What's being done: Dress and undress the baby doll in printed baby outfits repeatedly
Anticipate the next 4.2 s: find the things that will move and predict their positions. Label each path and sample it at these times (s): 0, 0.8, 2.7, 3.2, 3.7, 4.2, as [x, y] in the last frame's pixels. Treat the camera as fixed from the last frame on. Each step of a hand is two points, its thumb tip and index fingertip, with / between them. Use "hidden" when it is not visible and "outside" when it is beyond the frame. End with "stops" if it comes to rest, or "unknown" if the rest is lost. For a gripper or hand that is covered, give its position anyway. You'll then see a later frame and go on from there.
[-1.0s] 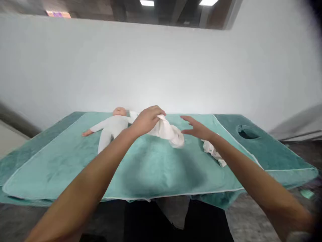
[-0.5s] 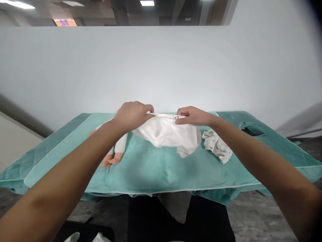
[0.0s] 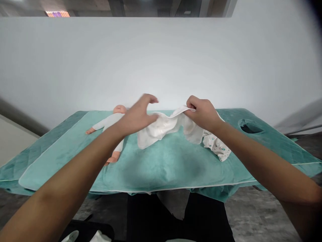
baby doll with white body: [113, 124] [113, 124] [128, 123] [171, 129] [170, 130] [169, 135]
printed long-sleeved baby shirt: [169, 126] [171, 146] [171, 131] [171, 131] [168, 134] [157, 138]
left hand: [158, 114]/[160, 104] [146, 135]/[144, 139] [126, 121]/[127, 124] [166, 123]/[165, 124] [153, 127]/[153, 126] [151, 125]/[152, 126]
right hand: [185, 111]/[188, 111] [197, 138]/[199, 137] unknown

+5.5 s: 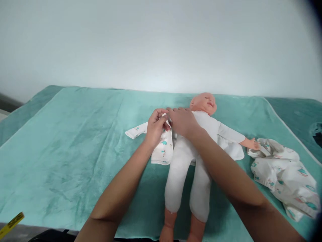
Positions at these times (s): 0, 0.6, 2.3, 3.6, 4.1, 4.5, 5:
baby doll with white body: [194, 143] [190, 142] [199, 148] [194, 148] [191, 143] [185, 139] [179, 138]
printed long-sleeved baby shirt: [164, 143] [160, 144] [162, 138] [159, 138] [161, 137] [161, 135] [163, 137]
left hand: [169, 116]/[168, 113] [165, 116]/[167, 112] [162, 134]/[160, 134] [170, 118]/[167, 123] [159, 112]/[158, 116] [157, 112]/[156, 114] [157, 109]/[157, 112]
right hand: [172, 120]/[170, 115] [202, 129]/[203, 126] [181, 132]/[182, 128] [172, 124]/[176, 125] [208, 131]/[210, 140] [191, 137]/[203, 121] [192, 132]/[192, 119]

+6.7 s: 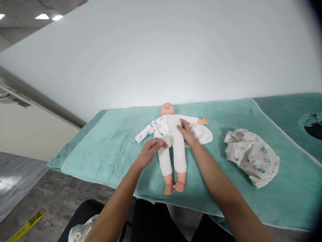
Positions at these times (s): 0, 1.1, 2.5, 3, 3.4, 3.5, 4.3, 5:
baby doll with white body: [172, 131] [166, 132] hidden [168, 133] stops
printed long-sleeved baby shirt: [164, 131] [183, 133] [176, 123] [172, 127] [169, 129] stops
left hand: [162, 142]/[163, 146] [180, 118]/[184, 115] unknown
right hand: [178, 125]/[180, 119] [194, 123]/[199, 127] [178, 119]/[181, 113] [166, 137]/[155, 131] [178, 140]/[173, 135] [197, 127]/[203, 120] [212, 119]/[214, 116] [209, 122]/[209, 118]

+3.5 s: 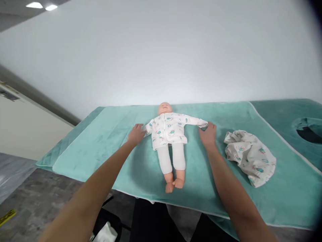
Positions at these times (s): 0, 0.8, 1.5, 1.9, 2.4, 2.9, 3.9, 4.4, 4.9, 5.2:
printed baby pants: [251, 157] [251, 157] [251, 157] [251, 157] [251, 157] [251, 157] [247, 149] [180, 151] [161, 148] [154, 164]
left hand: [146, 132]/[144, 126] [135, 136]/[136, 131] [129, 136]/[129, 134] [130, 139]/[130, 132] [137, 137]/[138, 132] [163, 145]/[164, 140] [159, 152]/[160, 149] [175, 148]/[172, 130] [135, 120]/[137, 118] [138, 131]/[135, 119]
right hand: [197, 128]/[203, 121] [211, 121]/[213, 117] [209, 123]/[209, 120] [214, 124]/[215, 116] [204, 130]/[205, 122] [186, 143]/[183, 141] [244, 160]/[248, 161] [171, 129]/[173, 130] [176, 130]/[161, 125] [146, 158]/[155, 151]

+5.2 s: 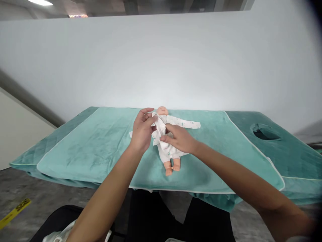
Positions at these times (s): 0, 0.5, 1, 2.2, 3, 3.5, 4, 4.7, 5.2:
printed baby pants: [166, 139] [174, 130] [169, 147] [176, 148] [174, 194] [174, 172] [172, 162] [171, 158] [170, 161]
left hand: [158, 116]/[153, 110] [169, 132]/[164, 114] [159, 110]/[159, 117] [168, 133]/[171, 129] [175, 171]/[177, 166] [177, 156]/[175, 157] [174, 138]/[173, 138] [171, 142]/[171, 140] [161, 148]/[162, 147]
right hand: [159, 137]/[163, 135] [175, 121]/[178, 127] [172, 116]/[175, 121] [175, 127]/[170, 132] [183, 170]/[183, 171] [184, 153]/[182, 153] [185, 141]/[184, 140] [183, 145]/[182, 143] [181, 149]/[177, 142]

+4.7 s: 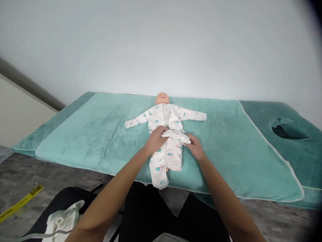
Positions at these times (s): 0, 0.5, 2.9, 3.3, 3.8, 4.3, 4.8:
printed baby pants: [167, 156] [164, 161] [164, 163] [165, 161] [166, 159] [161, 161] [170, 169]
left hand: [168, 137]/[168, 135] [154, 146]/[157, 144] [160, 141]/[163, 140] [160, 142]/[164, 139] [162, 152]/[164, 141] [158, 144]/[160, 142] [158, 167]/[159, 161]
right hand: [183, 142]/[182, 139] [179, 146]/[176, 138] [164, 144]/[164, 137] [162, 147]/[162, 139] [165, 142]/[166, 138] [161, 149]/[159, 144] [160, 161]/[163, 156]

